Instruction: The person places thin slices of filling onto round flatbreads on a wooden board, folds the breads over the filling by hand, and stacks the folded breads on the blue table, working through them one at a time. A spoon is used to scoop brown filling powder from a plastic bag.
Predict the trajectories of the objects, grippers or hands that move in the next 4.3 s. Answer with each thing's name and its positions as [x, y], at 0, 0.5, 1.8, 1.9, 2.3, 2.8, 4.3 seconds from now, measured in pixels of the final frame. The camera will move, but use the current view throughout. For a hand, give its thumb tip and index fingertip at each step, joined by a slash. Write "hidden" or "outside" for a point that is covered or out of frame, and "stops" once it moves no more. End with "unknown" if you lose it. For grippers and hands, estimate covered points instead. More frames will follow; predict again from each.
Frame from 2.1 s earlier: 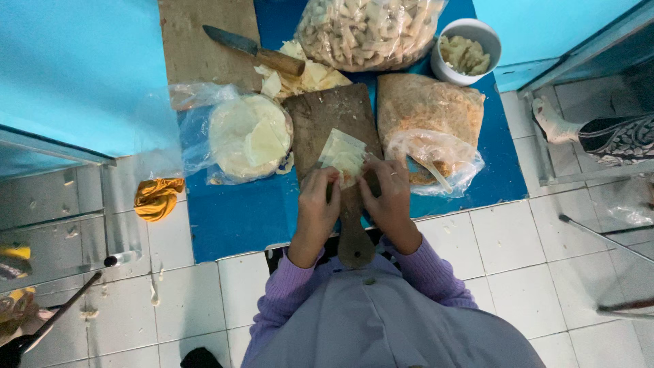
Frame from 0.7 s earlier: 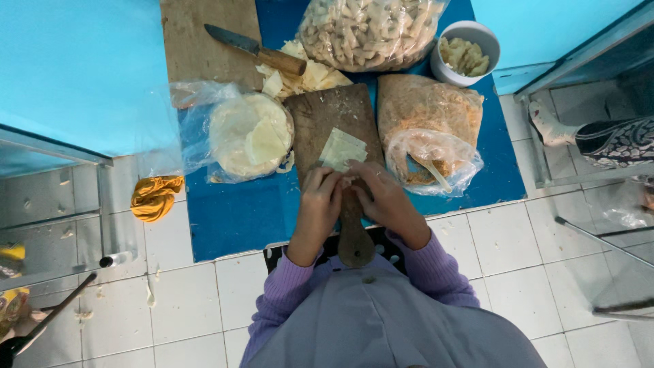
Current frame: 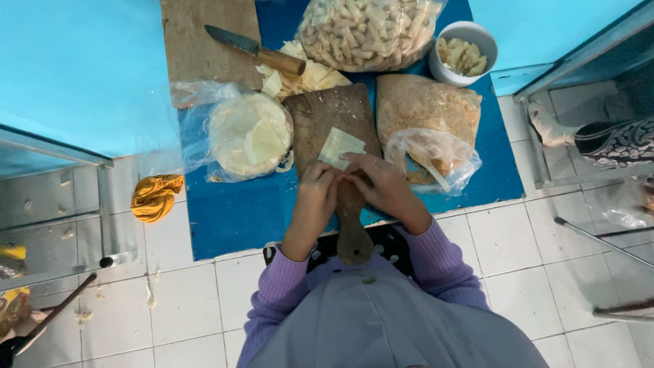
thin pale pastry wrapper: [341, 172] [342, 169] [340, 160] [340, 159] [336, 156] [335, 149] [374, 165]
left hand: [337, 178]/[339, 172] [339, 176]/[337, 170] [332, 169]/[337, 160] [334, 166]/[336, 160] [334, 165]/[333, 162] [326, 155]/[325, 142] [341, 177]/[327, 150]
right hand: [352, 178]/[344, 154] [351, 171]/[346, 150] [350, 165]/[340, 141] [348, 165]/[339, 143] [344, 166]/[337, 141] [344, 161]/[339, 137] [380, 175]/[375, 130]

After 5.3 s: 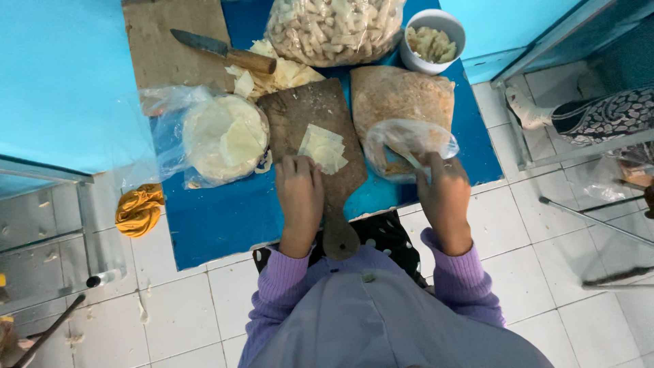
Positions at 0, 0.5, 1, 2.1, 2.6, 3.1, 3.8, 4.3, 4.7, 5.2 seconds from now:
thin pale pastry wrapper: [327, 157] [327, 157] [325, 157] [325, 182] [327, 182] [329, 182] [326, 181] stops
white plastic spoon: [411, 159] [419, 156] [411, 156] [344, 178] [422, 181] [422, 166] stops
left hand: [319, 168]/[310, 163] [315, 165]/[309, 162] [314, 162]/[310, 161] [310, 189]/[304, 177] [318, 189]/[314, 176] [319, 188]/[318, 181] [322, 193]/[322, 184] [321, 194]/[321, 181] [327, 200]/[323, 185] [321, 191]/[321, 183]
right hand: [419, 171]/[425, 159] [425, 161]/[436, 153] [423, 163]/[433, 159] [373, 183]/[381, 175] [439, 182]/[458, 183] [351, 188]/[354, 168] [342, 180]/[345, 149] [332, 194]/[331, 167] [334, 189]/[328, 170] [333, 186]/[326, 165]

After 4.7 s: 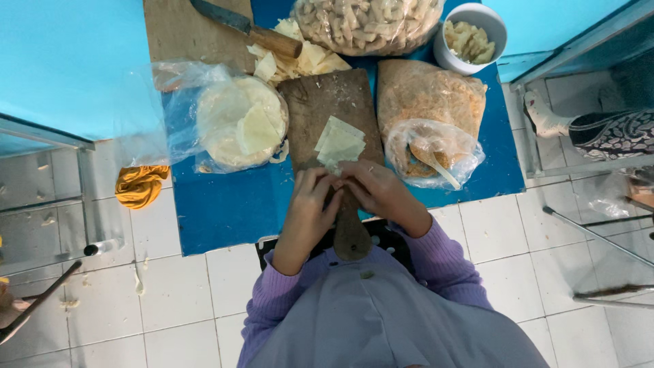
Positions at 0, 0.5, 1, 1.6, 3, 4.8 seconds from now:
thin pale pastry wrapper: [337, 174] [336, 172] [336, 170] [331, 161] [366, 163] hidden
left hand: [339, 195]/[337, 179] [333, 184]/[333, 177] [334, 182]/[333, 173] [328, 177]/[329, 167] [341, 166]/[329, 141] [324, 158]/[315, 145]
right hand: [347, 184]/[343, 164] [345, 181]/[341, 159] [344, 182]/[339, 164] [343, 170]/[332, 151] [366, 169]/[364, 126] outside

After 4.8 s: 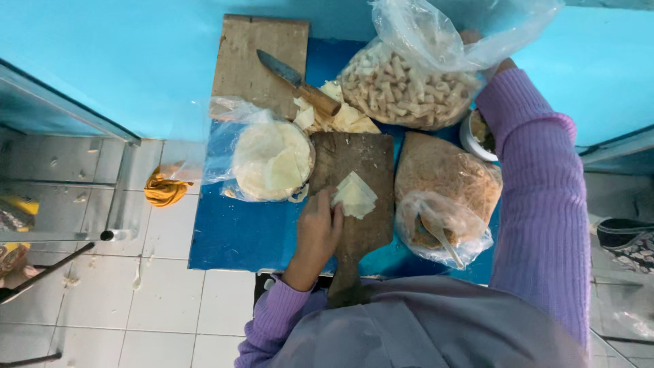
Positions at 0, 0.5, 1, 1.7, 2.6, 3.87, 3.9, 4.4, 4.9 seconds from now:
thin pale pastry wrapper: [356, 199] [354, 199] [353, 204] [346, 221] [343, 222] [347, 225] [347, 225] [343, 224] [349, 227]
white plastic spoon: [445, 242] [445, 242] [445, 242] [447, 234] [463, 253] [361, 225] [362, 226] [464, 251] [444, 243]
large clear bag of rolled snacks: [409, 80] [410, 81] [412, 82] [405, 93] stops
left hand: [339, 204]/[333, 191] [339, 205]/[334, 190] [339, 211]/[334, 194] [330, 223]/[326, 205] [327, 224]/[321, 202] [335, 224]/[329, 200] [335, 223]/[329, 200] [329, 229]/[328, 209] [335, 231]/[339, 219]

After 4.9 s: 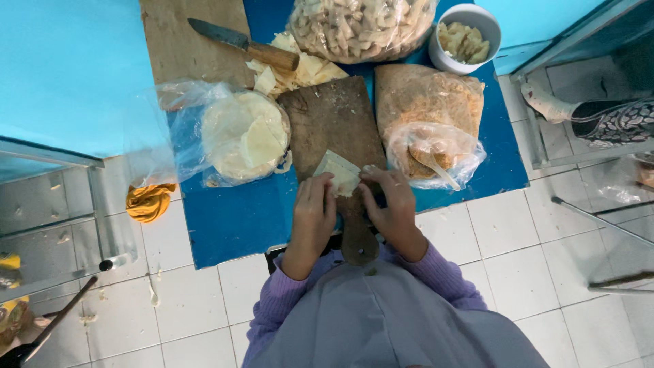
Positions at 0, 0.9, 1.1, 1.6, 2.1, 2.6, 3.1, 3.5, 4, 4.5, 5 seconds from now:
thin pale pastry wrapper: [344, 182] [341, 185] [339, 184] [339, 182] [334, 174] [334, 169] [330, 163] [327, 158] [331, 155] [346, 175] hidden
left hand: [331, 191]/[331, 178] [335, 192]/[335, 184] [335, 198]/[334, 187] [335, 191]/[333, 184] [332, 181]/[330, 178] [328, 181]/[330, 176] [325, 176]/[325, 167] [324, 173]/[324, 163] [324, 170]/[318, 147] [354, 177]/[335, 144] [325, 174]/[313, 151]
right hand: [365, 186]/[370, 172] [344, 199]/[347, 178] [348, 196]/[347, 183] [345, 189]/[344, 174] [345, 186]/[342, 172] [346, 174]/[336, 152] [343, 174]/[329, 152] [343, 175]/[326, 150] [343, 159]/[340, 129] [354, 179]/[352, 140] [427, 100]/[422, 53]

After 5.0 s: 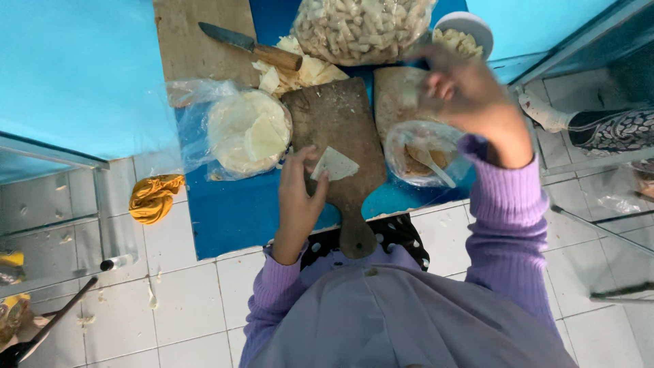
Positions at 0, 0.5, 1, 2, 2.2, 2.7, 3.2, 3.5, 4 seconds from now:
white plastic spoon: [435, 169] [435, 169] [441, 166] [354, 173] [350, 177] [435, 172] stops
left hand: [325, 172]/[314, 149] [325, 181]/[310, 164] [327, 174]/[322, 168] [317, 181]/[309, 167] [318, 180]/[310, 167] [327, 180]/[323, 173] [328, 183]/[328, 174] stops
right hand: [424, 101]/[419, 57] [439, 154]/[447, 141] [445, 172]/[453, 163] [374, 178]/[377, 172] [373, 188]/[376, 183] [452, 179]/[467, 176] [357, 182]/[360, 162] [350, 178]/[352, 158] [337, 185]/[336, 165]

